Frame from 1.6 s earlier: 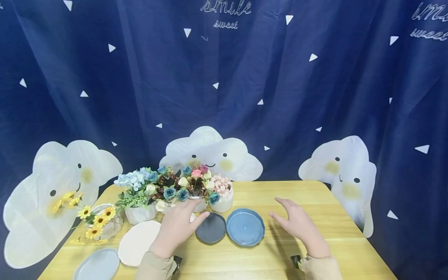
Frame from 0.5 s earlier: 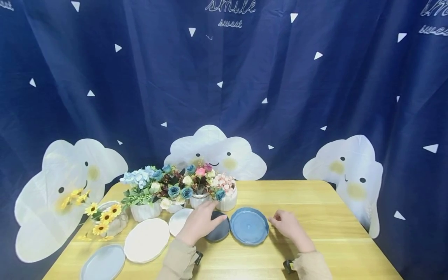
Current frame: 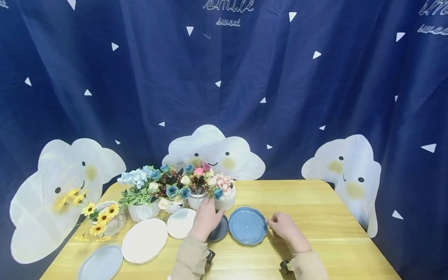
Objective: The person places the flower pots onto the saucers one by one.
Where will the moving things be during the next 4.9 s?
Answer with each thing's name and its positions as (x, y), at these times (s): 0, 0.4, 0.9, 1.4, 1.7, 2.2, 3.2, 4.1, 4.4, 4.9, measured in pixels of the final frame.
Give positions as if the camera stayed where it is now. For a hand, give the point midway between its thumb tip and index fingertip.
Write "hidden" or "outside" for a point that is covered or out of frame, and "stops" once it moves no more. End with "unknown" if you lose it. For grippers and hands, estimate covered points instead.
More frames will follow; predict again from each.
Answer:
white ribbed pot with pale pink flowers: (225, 195) (225, 195) (225, 195) (227, 192) (228, 192) (228, 191) (228, 192) (235, 193) (238, 195) (242, 198)
left hand: (218, 207) (218, 202) (220, 199) (223, 198) (225, 197) (225, 191) (226, 188) (235, 189) (236, 190) (241, 193)

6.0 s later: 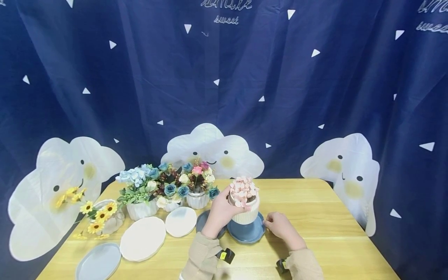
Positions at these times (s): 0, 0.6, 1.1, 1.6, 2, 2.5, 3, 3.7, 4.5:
white ribbed pot with pale pink flowers: (244, 202) (246, 207) (248, 212) (249, 214) stops
left hand: (242, 195) (244, 200) (248, 206) (249, 209) (248, 209) (248, 209) (245, 210) (234, 210) (209, 195)

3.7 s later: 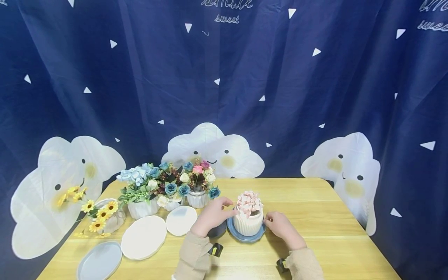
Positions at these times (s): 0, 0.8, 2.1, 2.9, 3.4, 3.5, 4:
left hand: (234, 209) (209, 195) (151, 185) (67, 207) (51, 216) (50, 218) (48, 232)
right hand: (265, 225) (270, 220) (271, 208) (237, 220) (183, 230) (177, 233) (137, 256)

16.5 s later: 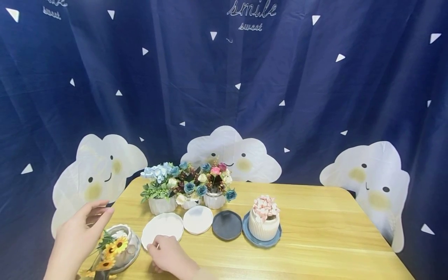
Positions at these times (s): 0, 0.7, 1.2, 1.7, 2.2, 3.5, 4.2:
left hand: (107, 206) (124, 196) (140, 195) (145, 198) (152, 202) (153, 203) (158, 203)
right hand: (147, 252) (175, 228) (179, 227) (178, 231) (175, 237) (178, 243) (178, 242)

